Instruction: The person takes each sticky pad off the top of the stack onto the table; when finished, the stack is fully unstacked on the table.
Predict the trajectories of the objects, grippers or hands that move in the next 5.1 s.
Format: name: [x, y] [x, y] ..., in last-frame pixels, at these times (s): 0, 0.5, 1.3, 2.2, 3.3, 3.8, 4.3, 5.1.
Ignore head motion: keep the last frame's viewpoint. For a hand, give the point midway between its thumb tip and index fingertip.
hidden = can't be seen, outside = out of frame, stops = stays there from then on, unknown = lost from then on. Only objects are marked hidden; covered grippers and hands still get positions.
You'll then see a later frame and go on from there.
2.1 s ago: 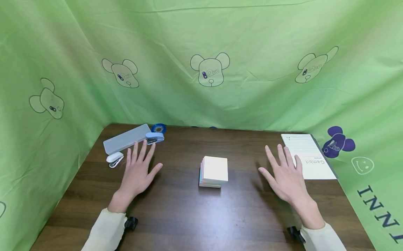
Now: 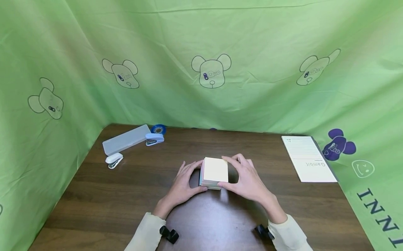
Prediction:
pale yellow sticky pad: [215, 169] [216, 169] [218, 164] [229, 141] stops
right hand: [223, 172] [223, 173] [225, 168] [236, 143] [236, 141] [239, 144] [233, 156] [221, 174]

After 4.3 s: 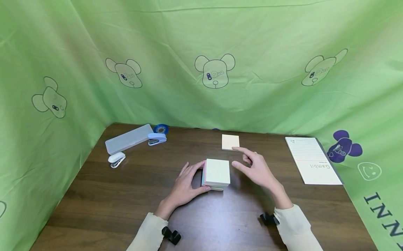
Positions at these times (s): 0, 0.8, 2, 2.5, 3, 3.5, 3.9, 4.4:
mint green sticky pad: [218, 171] [217, 171] [243, 152] [251, 149] [251, 150] [249, 144] stops
right hand: [236, 157] [224, 175] [249, 154] [258, 151] [258, 152] [256, 145] stops

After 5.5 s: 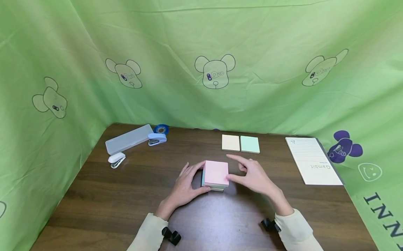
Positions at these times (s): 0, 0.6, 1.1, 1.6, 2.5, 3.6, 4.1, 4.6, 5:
pink sticky pad: [217, 172] [217, 172] [217, 172] [231, 163] [268, 148] [270, 146] stops
right hand: [230, 168] [224, 177] [224, 177] [238, 167] [276, 152] [278, 149] [277, 148] [277, 147] [268, 150]

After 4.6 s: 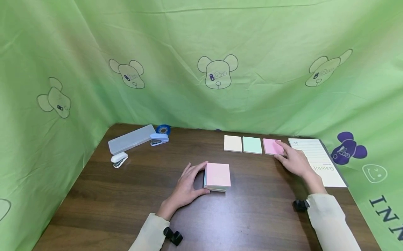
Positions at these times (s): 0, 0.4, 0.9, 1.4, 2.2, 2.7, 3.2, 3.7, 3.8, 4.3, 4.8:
pink sticky pad: [219, 174] [219, 174] [219, 174] [219, 174] [217, 176] [220, 174] [234, 163] [238, 162] [236, 163] stops
right hand: [280, 148] [270, 151] [250, 161] [231, 173] [225, 180] [227, 178] [241, 165] stops

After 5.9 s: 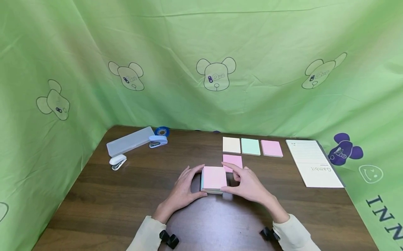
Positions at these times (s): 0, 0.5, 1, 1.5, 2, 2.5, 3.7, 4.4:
light pink sticky pad: [215, 177] [216, 178] [219, 178] [228, 176] [246, 168] [255, 168] stops
right hand: [224, 178] [223, 182] [227, 182] [235, 181] [253, 172] [263, 171] [262, 168] [248, 169]

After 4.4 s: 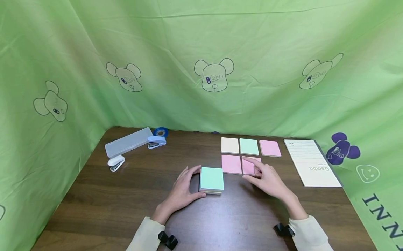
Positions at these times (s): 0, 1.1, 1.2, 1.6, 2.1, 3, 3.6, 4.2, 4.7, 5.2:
mint green sticky pad: [212, 178] [214, 178] [215, 178] [216, 178] [222, 179] [268, 166] [275, 168] stops
right hand: [247, 169] [221, 182] [222, 182] [223, 182] [229, 183] [276, 168] [283, 170] [284, 168] [282, 167] [261, 170]

